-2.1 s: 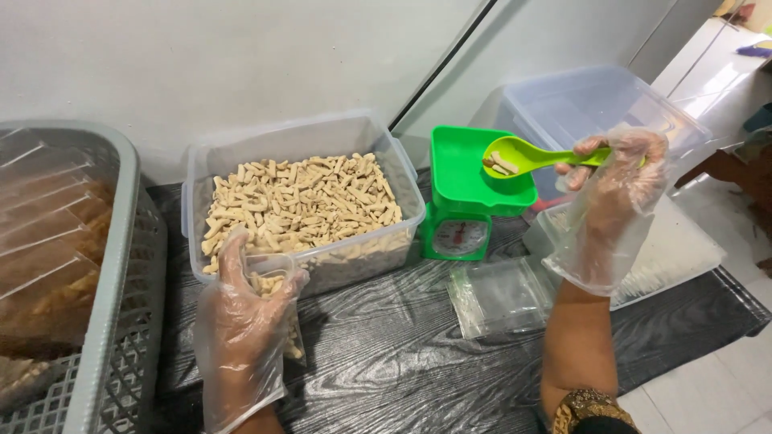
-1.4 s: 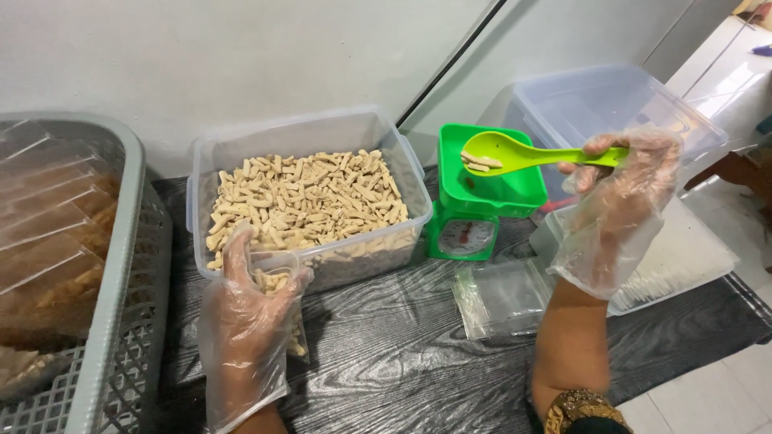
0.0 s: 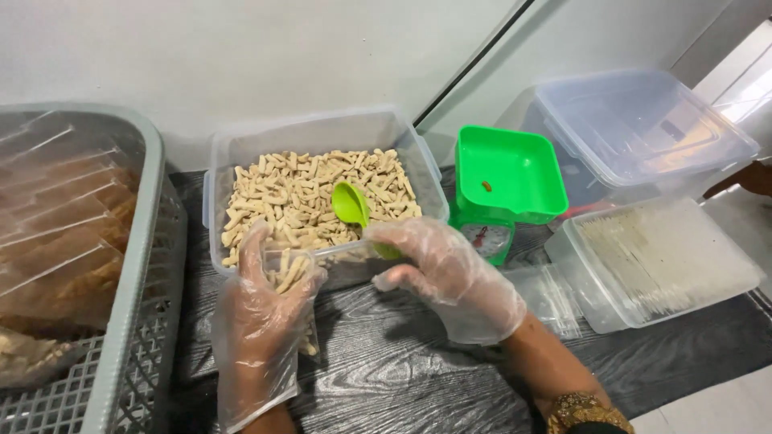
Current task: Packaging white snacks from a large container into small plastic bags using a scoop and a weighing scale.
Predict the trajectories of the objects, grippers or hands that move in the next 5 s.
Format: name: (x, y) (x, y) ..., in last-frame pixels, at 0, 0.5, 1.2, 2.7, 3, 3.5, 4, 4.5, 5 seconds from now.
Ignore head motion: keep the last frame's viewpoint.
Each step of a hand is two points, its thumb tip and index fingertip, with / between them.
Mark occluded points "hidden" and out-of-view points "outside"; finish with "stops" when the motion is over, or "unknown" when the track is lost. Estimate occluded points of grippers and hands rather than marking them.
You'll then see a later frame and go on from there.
lime green plastic scoop: (359, 217) (371, 212) (371, 212) (360, 201) (362, 203) (361, 189) (345, 202) (371, 205) (368, 201)
right hand: (384, 277)/(368, 233) (496, 192)/(490, 185) (592, 138)/(572, 135) (364, 255)/(354, 231) (382, 213)/(380, 199) (387, 197)/(379, 180) (378, 201)/(368, 203) (422, 175)/(424, 169) (464, 177)/(457, 169)

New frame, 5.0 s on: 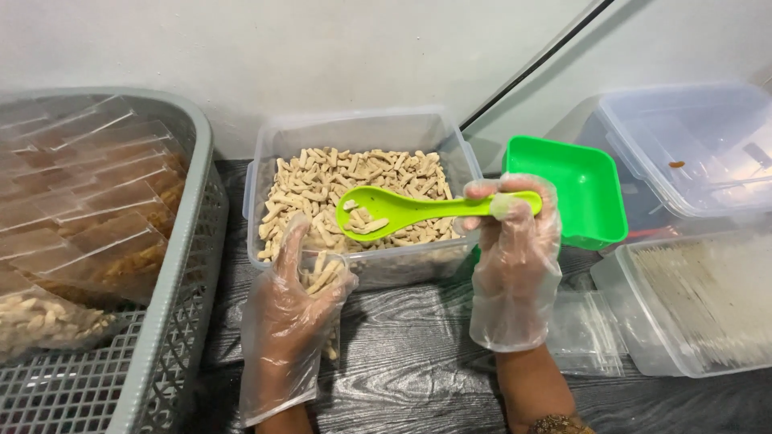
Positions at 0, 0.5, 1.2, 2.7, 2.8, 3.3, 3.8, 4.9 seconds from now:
lime green plastic scoop: (408, 211) (364, 240) (391, 221) (391, 215) (394, 208) (374, 229) (380, 217) (417, 219)
right hand: (517, 197)/(508, 186) (453, 311)/(448, 304) (429, 208)/(434, 210) (465, 184)/(476, 177) (474, 181)/(485, 176) (460, 251)/(480, 244) (451, 309)/(465, 290) (489, 190)/(506, 177)

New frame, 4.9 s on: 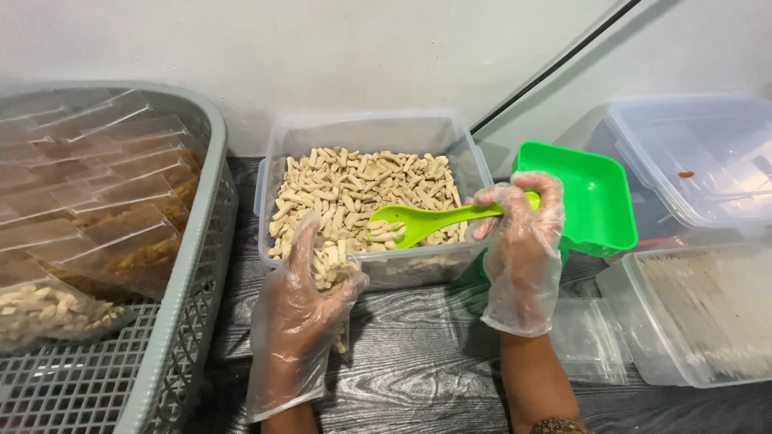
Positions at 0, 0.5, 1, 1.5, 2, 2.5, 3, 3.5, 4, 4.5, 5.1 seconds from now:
lime green plastic scoop: (429, 221) (416, 215) (381, 229) (385, 225) (407, 209) (415, 216) (428, 209) stops
small clear bag of white snacks: (334, 282) (336, 281) (335, 279) (336, 281) (333, 281) (332, 281) (343, 277) (347, 276) (348, 273) (349, 275) (414, 328)
left hand: (363, 274)/(314, 213) (364, 276)/(313, 213) (365, 276)/(310, 213) (366, 275)/(314, 213) (364, 276)/(314, 213) (363, 284)/(317, 219) (379, 282)/(322, 215) (386, 278)/(325, 213) (388, 280)/(327, 214) (385, 277)/(329, 212) (431, 366)/(404, 298)
right hand: (503, 194)/(520, 182) (514, 225)/(531, 218) (468, 308)/(475, 305) (469, 308)/(474, 307) (484, 265)/(501, 254) (450, 230)/(444, 227) (372, 294)/(367, 266) (366, 282)/(387, 209) (368, 282)/(376, 209) (370, 275)/(360, 276) (459, 315)/(445, 308)

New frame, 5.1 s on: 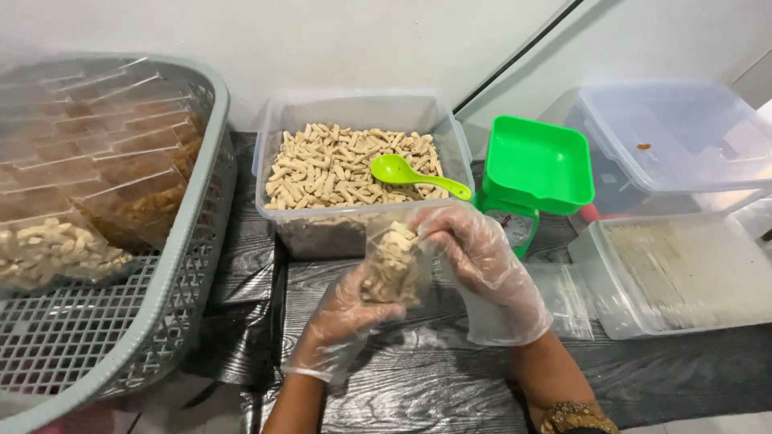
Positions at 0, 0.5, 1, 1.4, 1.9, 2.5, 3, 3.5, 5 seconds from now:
small clear bag of white snacks: (392, 263) (394, 280) (412, 270) (418, 278) (415, 283) (434, 307) (433, 310) (438, 322) (543, 174)
left hand: (409, 302)/(386, 247) (405, 324)/(390, 287) (377, 288)/(375, 275) (372, 289)/(372, 276) (374, 285)/(377, 276) (391, 303)/(389, 287) (386, 296)/(388, 281) (382, 291)/(384, 281) (381, 289)/(384, 279)
right hand: (427, 237)/(416, 236) (410, 283)/(411, 271) (444, 250)/(441, 264) (465, 262)/(463, 273) (476, 280)/(478, 269) (449, 313)/(456, 310) (441, 307)/(449, 313) (444, 320)/(452, 312) (561, 186)/(563, 176)

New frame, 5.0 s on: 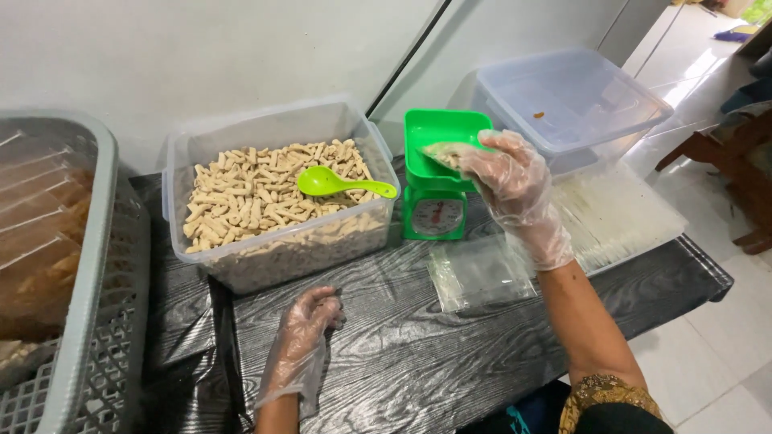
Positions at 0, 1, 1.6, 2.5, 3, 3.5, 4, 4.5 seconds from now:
small clear bag of white snacks: (456, 158) (456, 163) (456, 163) (456, 163) (450, 154) (453, 153) (486, 135) (349, 329)
left hand: (333, 302)/(336, 291) (335, 303)/(336, 292) (336, 304)/(336, 292) (330, 298)/(328, 287) (329, 301)/(329, 289) (334, 304)/(330, 288) (331, 302)/(331, 291) (304, 301)/(344, 297)
right hand: (471, 167)/(467, 159) (344, 348)/(365, 346) (344, 346)/(368, 346) (478, 210)/(487, 207) (487, 169)/(485, 169) (489, 166)/(486, 164) (569, 122)/(578, 129) (366, 282)/(367, 281)

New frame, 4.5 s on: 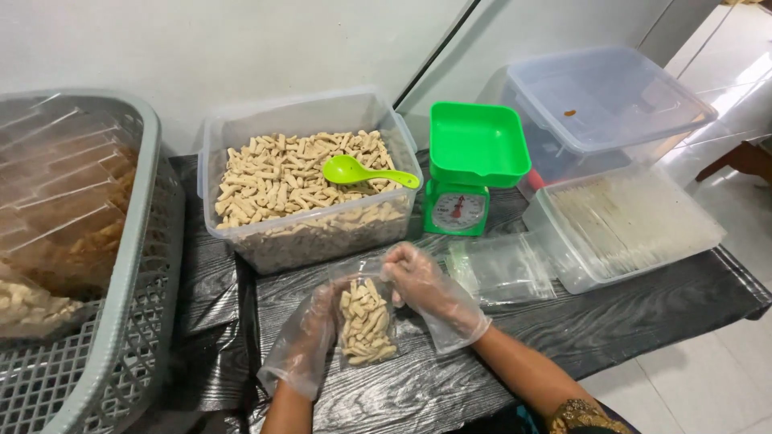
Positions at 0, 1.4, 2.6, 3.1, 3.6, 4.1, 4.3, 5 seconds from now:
small clear bag of white snacks: (364, 316) (380, 333) (377, 328) (370, 325) (358, 357) (387, 311) (383, 308) (386, 272)
left hand: (323, 284)/(362, 284) (368, 299)/(381, 283) (357, 297)/(372, 286) (370, 308)/(368, 289) (368, 309)/(389, 321) (384, 324)/(393, 299) (380, 317)/(388, 289) (359, 303)/(360, 275)
right hand: (384, 270)/(385, 270) (384, 285)/(391, 297) (381, 282)/(388, 292) (391, 277)/(397, 294) (383, 303)/(381, 307) (402, 267)/(402, 259) (391, 278)/(390, 262) (413, 254)/(408, 245)

